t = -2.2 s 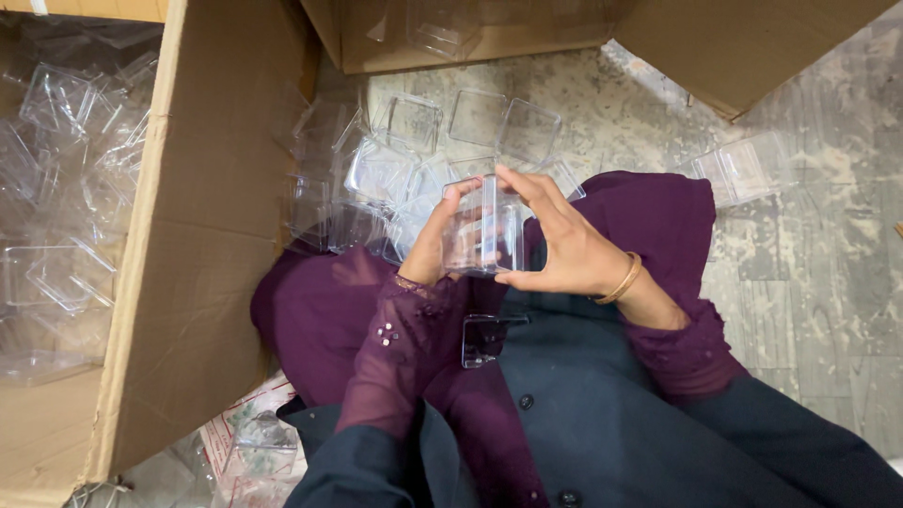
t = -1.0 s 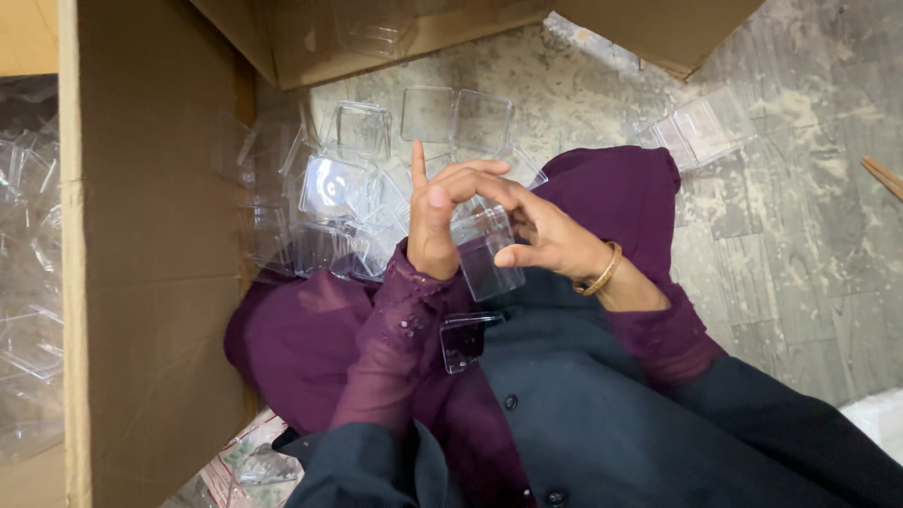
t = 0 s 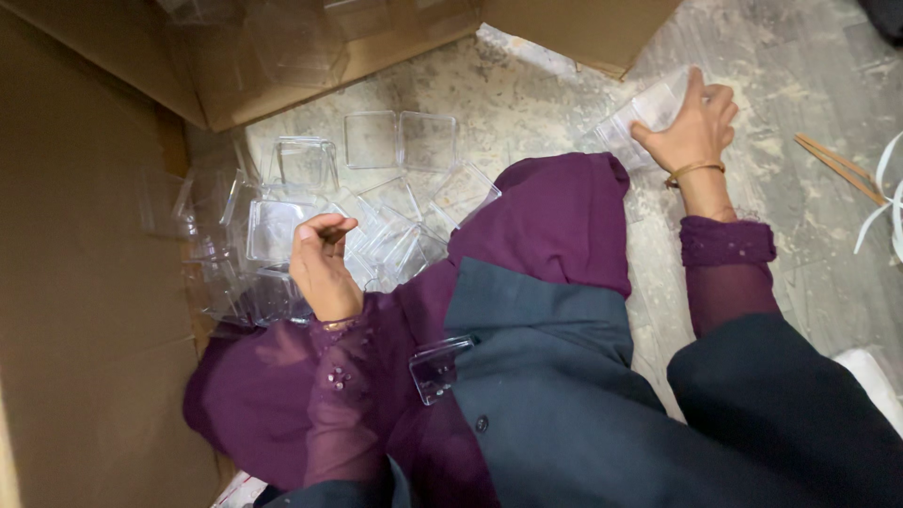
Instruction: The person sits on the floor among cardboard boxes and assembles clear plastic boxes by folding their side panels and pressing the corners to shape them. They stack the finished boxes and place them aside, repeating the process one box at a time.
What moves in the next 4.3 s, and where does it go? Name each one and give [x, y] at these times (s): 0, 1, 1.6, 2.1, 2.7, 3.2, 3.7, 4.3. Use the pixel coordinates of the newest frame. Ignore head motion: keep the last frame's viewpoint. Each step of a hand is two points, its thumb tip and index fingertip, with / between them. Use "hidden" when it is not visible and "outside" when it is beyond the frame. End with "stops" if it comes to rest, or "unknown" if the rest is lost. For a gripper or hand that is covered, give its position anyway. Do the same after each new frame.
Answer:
clear plastic box: hidden hidden [341, 177] [378, 225] [395, 231] [406, 233] [414, 236] [720, 97]
clear plastic box lid: [429, 141] [437, 173] [425, 144] [434, 221] [423, 228] [432, 230] [436, 234] [736, 92]
left hand: [303, 232]/[334, 221] [388, 31]/[384, 6] [321, 200]/[325, 182] [338, 213]/[389, 195] [362, 205]/[413, 191] [375, 202]/[419, 191] [390, 203]/[427, 190] [348, 228]/[370, 208]
right hand: [633, 132]/[695, 70] [449, 231]/[430, 177] [456, 158]/[445, 128] [434, 249]/[434, 202] [444, 279]/[418, 163] [448, 289]/[417, 173] [447, 295]/[423, 176] [696, 133]/[752, 65]

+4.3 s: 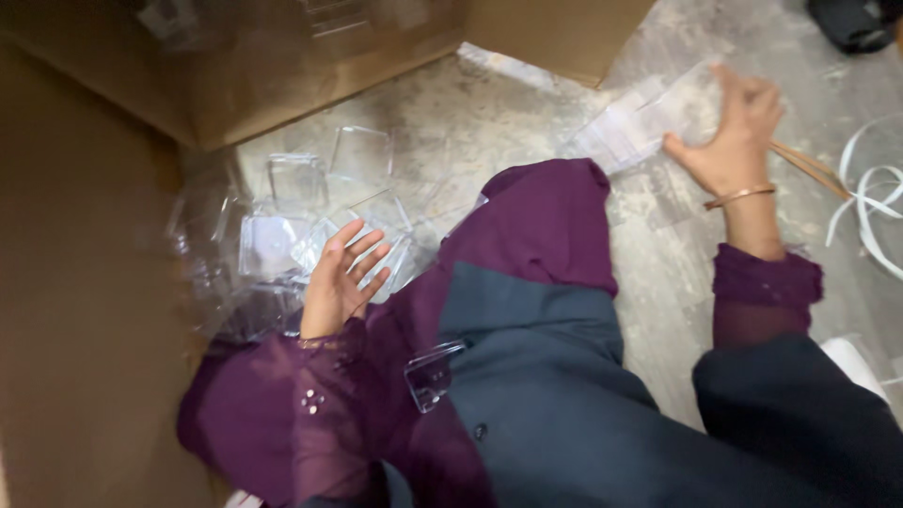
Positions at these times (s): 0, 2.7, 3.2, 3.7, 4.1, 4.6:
clear plastic box: [689, 107] [660, 103] stops
clear plastic box lid: [701, 102] [672, 96] stops
clear plastic box: hidden [279, 214] [264, 217] [259, 240] [310, 248] [365, 243]
clear plastic box lid: hidden [452, 204] [452, 204] [452, 204] [465, 201] [408, 215]
left hand: [337, 245]/[358, 225] [263, 227]/[227, 214] [226, 230]/[221, 217] [192, 262]/[230, 219] [236, 254]/[285, 215] [301, 231]/[353, 207]

